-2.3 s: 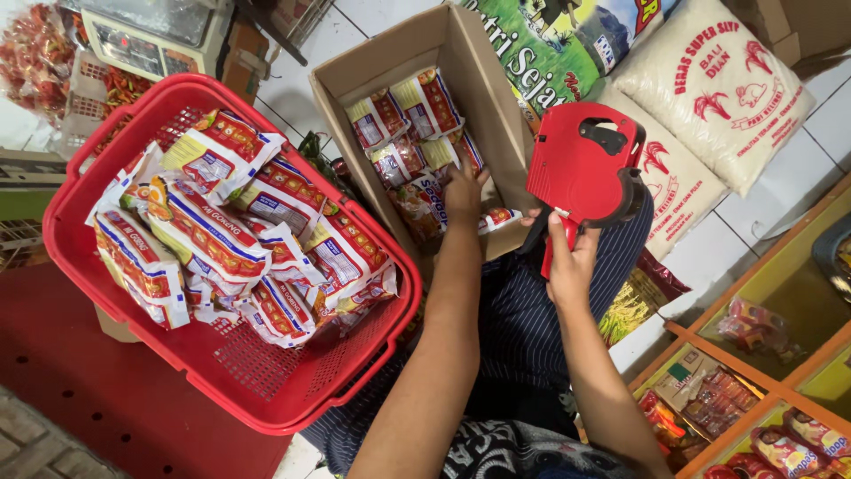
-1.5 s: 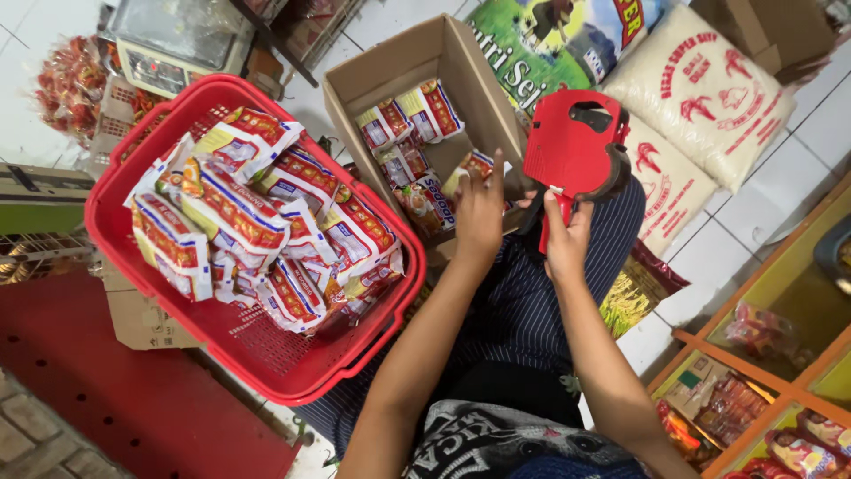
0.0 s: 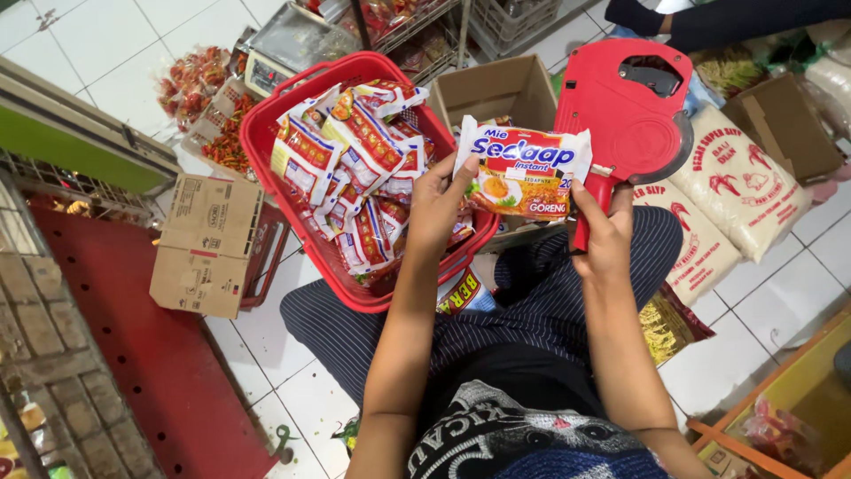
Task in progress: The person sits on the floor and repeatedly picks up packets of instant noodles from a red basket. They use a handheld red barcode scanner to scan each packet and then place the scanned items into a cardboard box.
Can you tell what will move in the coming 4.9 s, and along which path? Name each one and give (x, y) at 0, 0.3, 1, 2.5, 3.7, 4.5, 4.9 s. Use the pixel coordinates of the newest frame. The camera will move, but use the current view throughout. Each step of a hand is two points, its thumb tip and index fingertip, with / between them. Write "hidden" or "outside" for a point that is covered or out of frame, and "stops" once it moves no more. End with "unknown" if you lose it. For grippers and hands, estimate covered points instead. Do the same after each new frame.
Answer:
red handheld price label gun: (622, 120) (602, 105) (512, 160) (628, 125) (622, 135) (614, 135) (611, 118)
Mie Sedaap noodle packet: (523, 170) (494, 169) (417, 155) (392, 243) stops
Mie Sedaap noodle packet: hidden hidden hidden hidden (499, 147) (538, 114) (519, 166)
left hand: (472, 160)/(485, 153) (431, 162)/(447, 161) (374, 166)/(383, 154) (559, 100)/(539, 57) (522, 170)/(521, 147) (519, 106)/(529, 84) (475, 141)/(478, 126)
right hand: (578, 187)/(607, 153) (556, 177)/(592, 145) (484, 233)/(486, 212) (591, 161)/(615, 152) (593, 162)/(607, 157) (590, 167)/(599, 159) (571, 182)/(602, 155)

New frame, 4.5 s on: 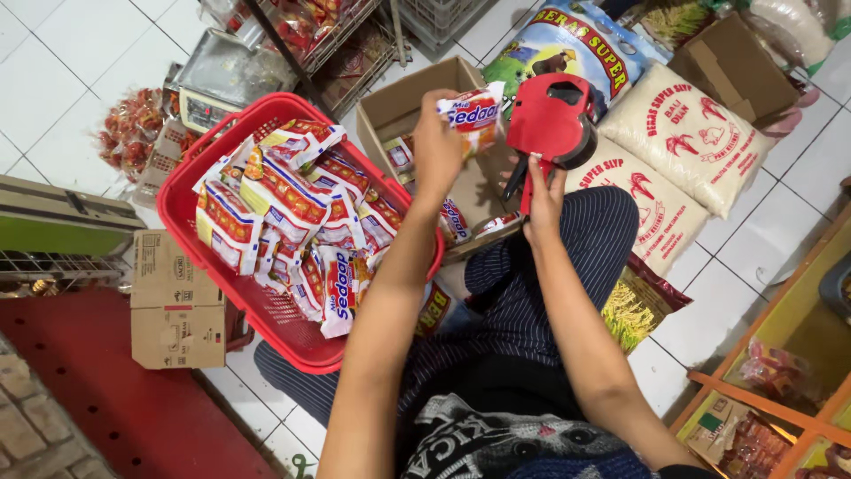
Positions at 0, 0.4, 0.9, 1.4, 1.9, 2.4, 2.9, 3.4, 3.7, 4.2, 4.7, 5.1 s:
red handheld price label gun: (551, 125) (535, 116) (480, 137) (466, 191) (426, 218) (401, 191) (350, 139) (346, 120) (348, 116) (358, 126) (351, 126) (387, 122)
Mie Sedaap noodle packet: (472, 117) (464, 174) (405, 203) (371, 196) (275, 221) (320, 301) stops
Mie Sedaap noodle packet: (400, 153) hidden hidden hidden hidden hidden hidden (422, 148) (427, 143) (459, 157) (496, 165) (450, 200)
left hand: (445, 120)/(449, 96) (403, 170)/(405, 152) (348, 235)/(355, 220) (326, 234)/(316, 214) (273, 290)/(239, 279) (412, 270)/(378, 236) (384, 189)/(392, 177) (388, 175)/(383, 174) (389, 174)/(379, 167) (396, 186)/(389, 174) (372, 195)/(380, 176) (413, 222)/(392, 183)
right hand: (533, 162)/(542, 151) (510, 189)/(537, 154) (466, 212)/(490, 172) (455, 271)/(456, 247) (439, 280)/(440, 246) (417, 267)/(428, 209) (455, 215)/(458, 149) (417, 176)/(404, 140) (435, 159)/(423, 142) (476, 165)/(482, 154) (525, 155)/(520, 155) (476, 186)/(474, 185)

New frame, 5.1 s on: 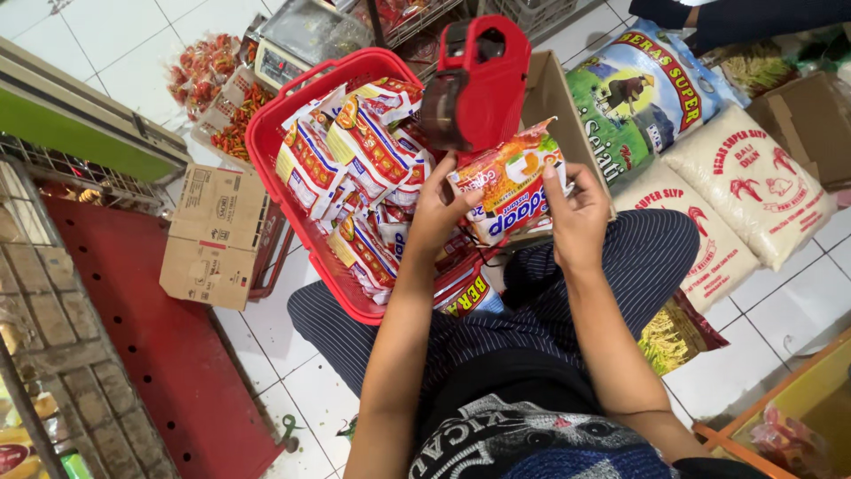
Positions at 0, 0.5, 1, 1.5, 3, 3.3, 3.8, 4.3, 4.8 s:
red handheld price label gun: (476, 90) (454, 85) (432, 94) (452, 98) (733, 189) (765, 198) (770, 187) (748, 200) (580, 197)
Mie Sedaap noodle packet: (511, 184) (533, 180) (520, 195) (544, 163) (614, 160) (626, 197) (583, 206) (543, 159) (458, 136)
left hand: (476, 193)/(461, 153) (472, 180)/(465, 150) (455, 159)/(457, 152) (464, 171)/(474, 161) (599, 218)/(594, 167) (588, 207)/(583, 153) (581, 194)/(575, 167) (523, 162)/(522, 143) (440, 161)/(428, 146)
right hand: (552, 170)/(548, 169) (598, 171)/(538, 153) (589, 183)/(553, 159) (591, 161)/(588, 147) (626, 214)/(637, 197) (654, 250)/(682, 213) (684, 250)/(689, 209) (655, 244)/(646, 215) (546, 252)/(546, 244)

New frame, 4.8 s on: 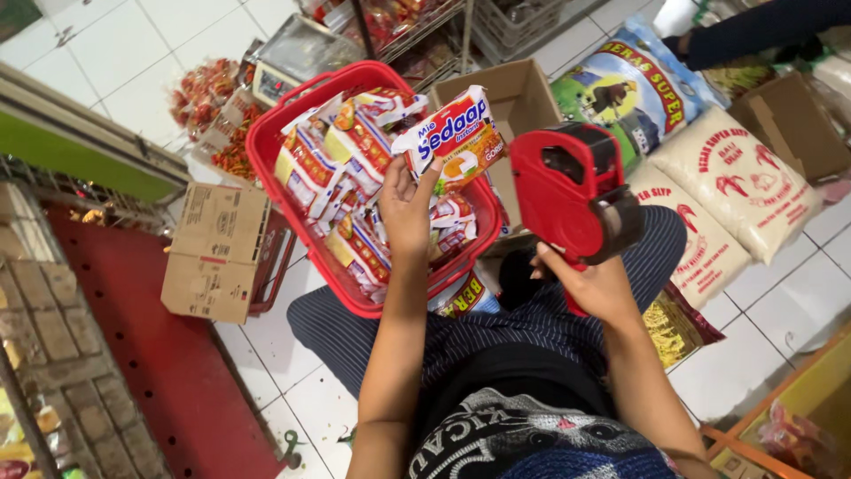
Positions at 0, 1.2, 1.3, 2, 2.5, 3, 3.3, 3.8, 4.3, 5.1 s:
red handheld price label gun: (572, 194) (548, 169) (560, 160) (627, 151) (657, 140) outside outside outside outside outside
open cardboard box: (495, 146) (495, 146) (495, 146) (495, 146) (529, 135) (749, 178) (758, 198) (732, 187) (723, 191) (780, 228)
Mie Sedaap noodle packet: (452, 141) (379, 187) (394, 188) (412, 186) stops
Mie Sedaap noodle packet: (568, 210) (568, 210) (568, 210) (568, 210) (568, 210) (568, 210) (568, 210) (695, 292) (734, 276) (792, 203)
left hand: (434, 164)/(423, 151) (404, 203)/(364, 172) (405, 193)/(378, 169) (546, 205)/(549, 182) (554, 198)/(557, 172) (669, 244)/(705, 212) (665, 268)/(727, 211) (671, 298)/(705, 280) (690, 285)/(739, 280) (742, 198)/(758, 147)
right hand: (542, 249)/(542, 242) (526, 228)/(523, 220) (536, 219)/(532, 213) (590, 199)/(620, 186) (610, 194)/(628, 184) (799, 310)/outside (767, 331)/(812, 336) (758, 333)/(798, 331) (760, 336)/(790, 338) (822, 360)/(850, 360)

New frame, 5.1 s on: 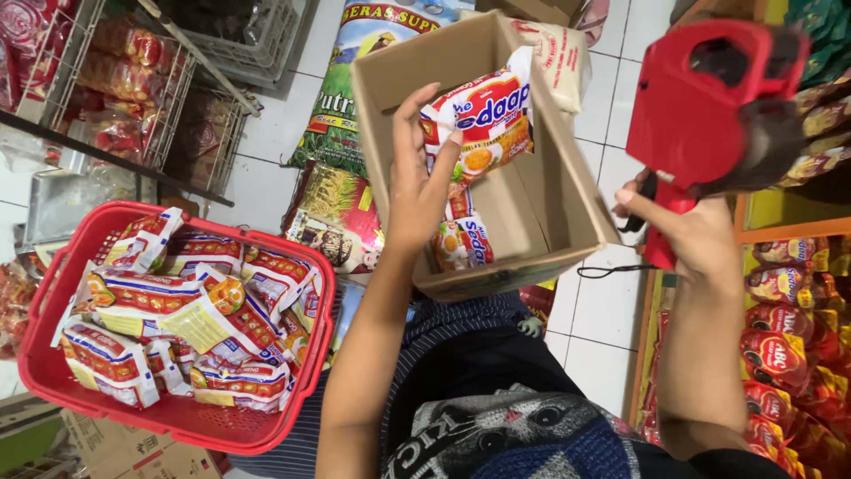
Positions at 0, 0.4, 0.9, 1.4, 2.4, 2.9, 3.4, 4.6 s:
red handheld price label gun: (711, 113) (672, 69) (586, 111) (521, 94) (640, 169) (566, 140) (576, 117) (602, 130)
open cardboard box: (479, 157) (487, 160) (462, 159) (425, 176) (538, 157) (509, 155) (488, 156) (525, 160)
Mie Sedaap noodle packet: (479, 122) (517, 113) (429, 111) (389, 115) (484, 125) (435, 161) (411, 138) (476, 162)
left hand: (457, 134)/(433, 85) (487, 114)/(469, 76) (372, 121)/(391, 107) (332, 140)/(343, 119) (433, 133)/(444, 127) (388, 158)/(400, 154) (355, 151)/(370, 137) (424, 157)/(433, 152)
right hand: (620, 197)/(637, 182) (593, 164)/(587, 143) (529, 193)/(525, 177) (482, 190)/(467, 172) (580, 240)/(581, 216) (524, 230)/(521, 186) (525, 216)/(516, 169) (546, 210)/(538, 180)

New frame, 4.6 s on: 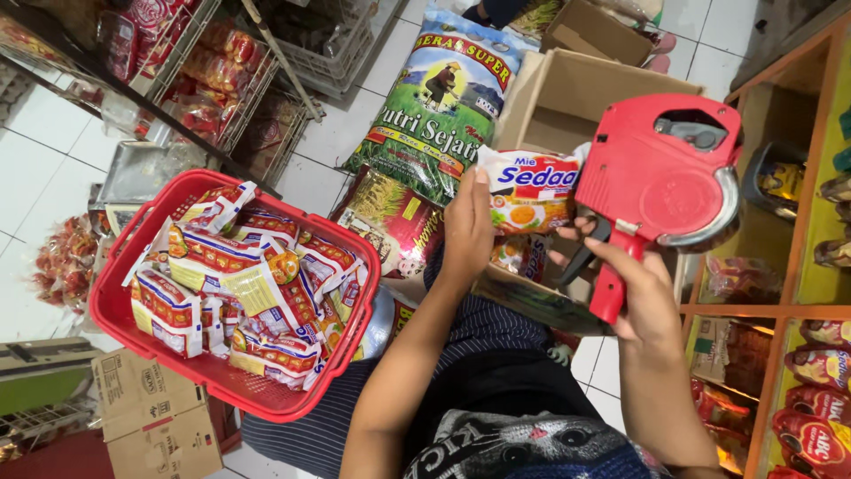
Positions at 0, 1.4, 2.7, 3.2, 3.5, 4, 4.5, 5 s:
red handheld price label gun: (661, 176) (559, 165) (591, 156) (648, 184) (619, 116) (495, 99) (472, 128) (467, 138)
open cardboard box: (585, 193) (580, 185) (540, 200) (570, 188) (498, 165) (394, 158) (372, 162) (383, 166)
Mie Sedaap noodle packet: (532, 189) (428, 162) (412, 173) (514, 183) (447, 197) (402, 162) (407, 173) (385, 175)
left hand: (483, 177)/(491, 174) (374, 170)/(395, 158) (357, 193)/(367, 175) (455, 183)/(466, 173) (392, 201)/(405, 186) (362, 146)/(369, 141) (373, 174)/(378, 170) (340, 175)/(353, 165)
right hand: (594, 244)/(590, 215) (540, 236)/(516, 221) (552, 251)/(543, 216) (631, 251)/(639, 245) (579, 198)/(581, 172) (476, 152)/(479, 148) (450, 173)/(454, 182) (452, 191)/(453, 201)

